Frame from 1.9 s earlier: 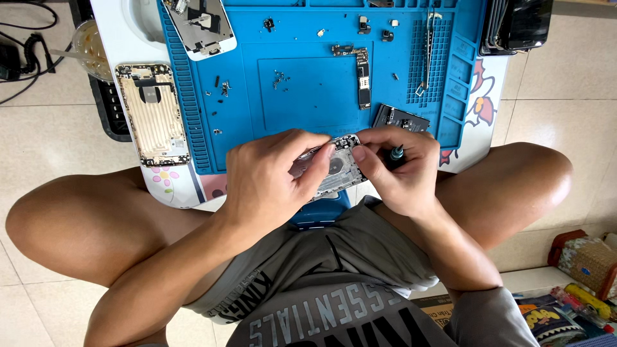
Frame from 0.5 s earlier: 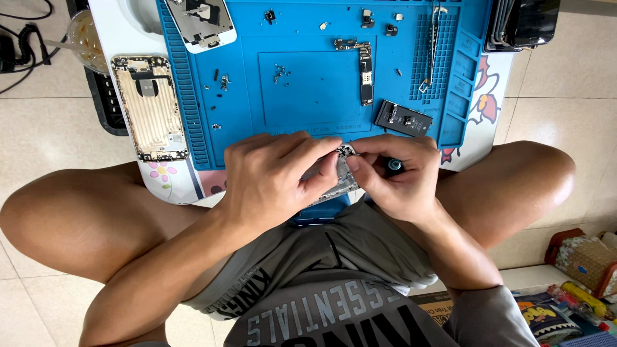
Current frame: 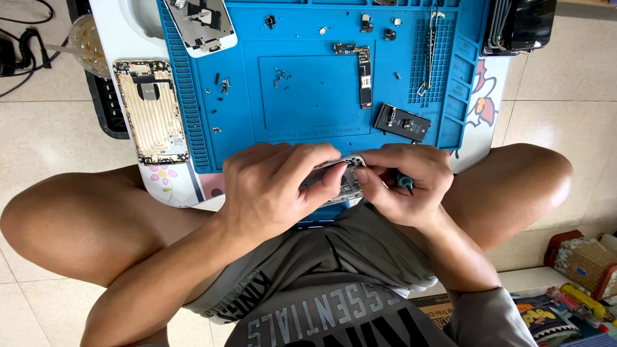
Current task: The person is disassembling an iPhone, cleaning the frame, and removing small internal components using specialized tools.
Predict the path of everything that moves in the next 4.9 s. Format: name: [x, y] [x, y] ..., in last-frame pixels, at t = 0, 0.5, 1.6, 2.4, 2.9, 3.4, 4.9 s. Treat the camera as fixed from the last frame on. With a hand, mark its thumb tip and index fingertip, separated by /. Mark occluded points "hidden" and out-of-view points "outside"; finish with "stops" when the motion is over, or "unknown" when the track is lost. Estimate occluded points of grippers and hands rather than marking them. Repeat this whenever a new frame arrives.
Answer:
teal precision screwdriver: [403, 181] [404, 189] [400, 181] [394, 172] [395, 173] [394, 165] [392, 166]
left hand: [343, 161]/[331, 157] [343, 159]/[333, 167] [338, 154]/[333, 159] [335, 152]/[330, 155] [329, 158]/[329, 147] [327, 158]/[332, 143] [330, 158]/[334, 140]
right hand: [361, 166]/[358, 161] [361, 171]/[362, 162] [360, 163]/[358, 161] [357, 157]/[357, 156] [356, 158]/[356, 156] [355, 152]/[356, 150] [353, 153]/[353, 149]

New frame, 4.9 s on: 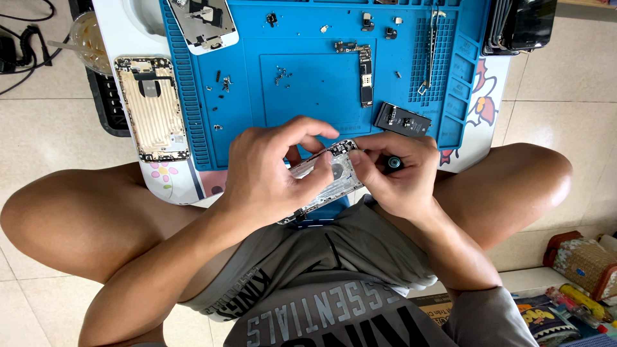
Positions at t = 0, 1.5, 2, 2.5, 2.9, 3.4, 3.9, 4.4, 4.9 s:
silver iPhone rear housing: [320, 181] [273, 108] [285, 109] [289, 119] [313, 154] [331, 161] [329, 173] stops
teal precision screwdriver: [393, 164] [371, 109] [352, 99] [364, 98] [389, 129] [383, 127] [374, 135] [371, 140] [372, 141]
left hand: [331, 155]/[335, 138] [264, 57]/[259, 52] [276, 60]/[271, 51] [282, 74]/[287, 66] [331, 118]/[329, 114] [334, 123]/[341, 105] [349, 126]/[350, 105] [349, 131]/[351, 123] [348, 131]/[354, 124]
right hand: [354, 150]/[354, 146] [368, 107]/[368, 95] [344, 90]/[343, 85] [352, 89]/[348, 87] [363, 117]/[361, 109] [353, 120]/[352, 111] [349, 129]/[347, 122] [345, 132]/[345, 128] [348, 133]/[349, 128]

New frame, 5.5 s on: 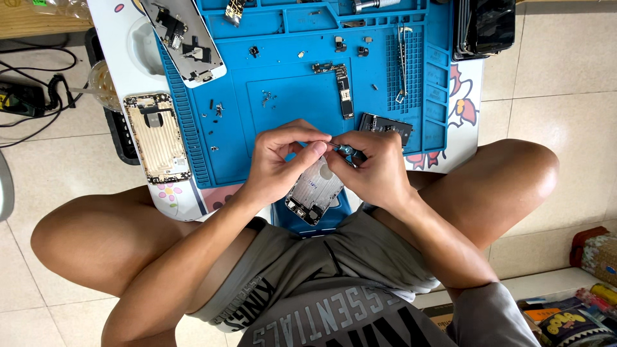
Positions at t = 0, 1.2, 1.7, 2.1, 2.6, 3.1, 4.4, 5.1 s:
teal precision screwdriver: [349, 152] [348, 153] [349, 154] [346, 155] [344, 156] [344, 155] [345, 154] [370, 141]
left hand: [326, 146]/[331, 138] [327, 148]/[330, 138] [331, 154]/[335, 134] [332, 155]/[332, 135] [334, 156]/[332, 143] [331, 155]/[330, 138] [335, 160]/[330, 133] [323, 145]/[328, 133]
right hand: [326, 147]/[326, 144] [325, 149]/[327, 150] [325, 150]/[333, 157] [326, 153]/[332, 161] [324, 155]/[340, 168] [323, 154]/[338, 166] [325, 150]/[327, 156] [339, 134]/[340, 127]

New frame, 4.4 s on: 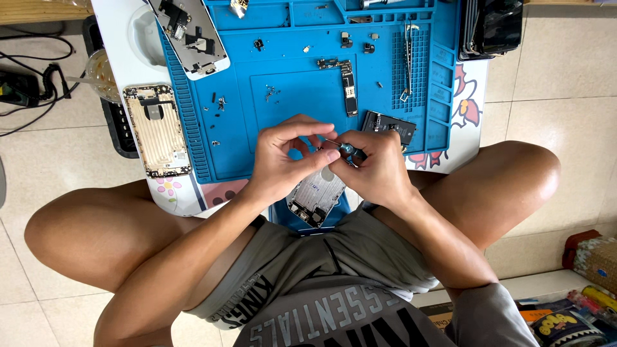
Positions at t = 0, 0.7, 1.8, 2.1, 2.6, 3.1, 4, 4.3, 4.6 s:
silver iPhone rear housing: [320, 184] [325, 170] [309, 145] stops
teal precision screwdriver: [350, 151] [375, 138] [374, 138] [361, 141] [354, 147] stops
left hand: [340, 157]/[335, 130] [328, 142]/[332, 130] [299, 117]/[296, 112] [297, 118]/[293, 117] [298, 119]/[297, 116] stops
right hand: [329, 147]/[331, 153] [344, 131]/[345, 124] [359, 133]/[360, 121] [375, 138]/[364, 128] [346, 144]/[351, 135] [347, 142]/[351, 135] [344, 144]/[350, 135] stops

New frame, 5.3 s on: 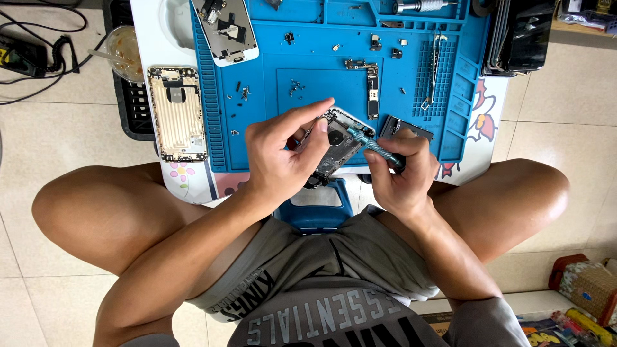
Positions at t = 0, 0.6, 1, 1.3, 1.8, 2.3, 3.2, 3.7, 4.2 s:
teal precision screwdriver: [377, 148] [375, 144] [374, 142] [376, 143] [376, 142] [375, 141] [377, 141] [378, 140] [402, 123]
left hand: [319, 120]/[330, 104] [317, 120]/[329, 103] [321, 119]/[332, 102] [324, 120]/[335, 101] [323, 121]/[334, 103] [323, 122]/[335, 102] [328, 120]/[340, 102] [335, 124]/[346, 104] [329, 112]/[324, 105]
right hand: [369, 151]/[382, 141] [379, 141]/[377, 142] [378, 136]/[375, 143] [364, 141]/[374, 142] [370, 138]/[374, 141] [373, 133]/[369, 148] [369, 136]/[374, 147] [375, 131]/[366, 158] [408, 129]/[382, 138]

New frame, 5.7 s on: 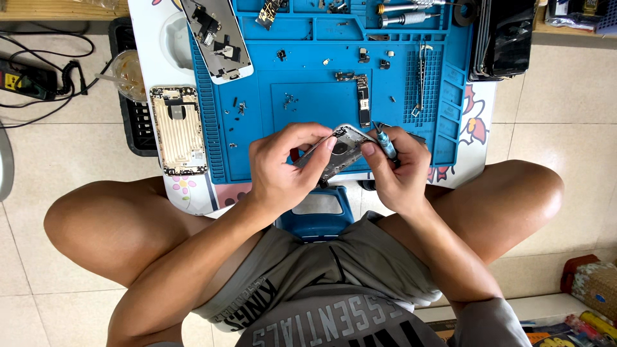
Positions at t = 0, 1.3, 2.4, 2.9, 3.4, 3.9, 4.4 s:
silver iPhone rear housing: [337, 154] [301, 117] [329, 159] stops
teal precision screwdriver: [386, 145] [357, 141] [389, 147] [393, 150] stops
left hand: [329, 139]/[332, 132] [285, 91]/[280, 83] [339, 141]/[349, 134] [342, 139]/[346, 138] stops
right hand: [366, 142]/[364, 143] [350, 140]/[355, 140] [372, 147]/[377, 137] [373, 149]/[379, 139] stops

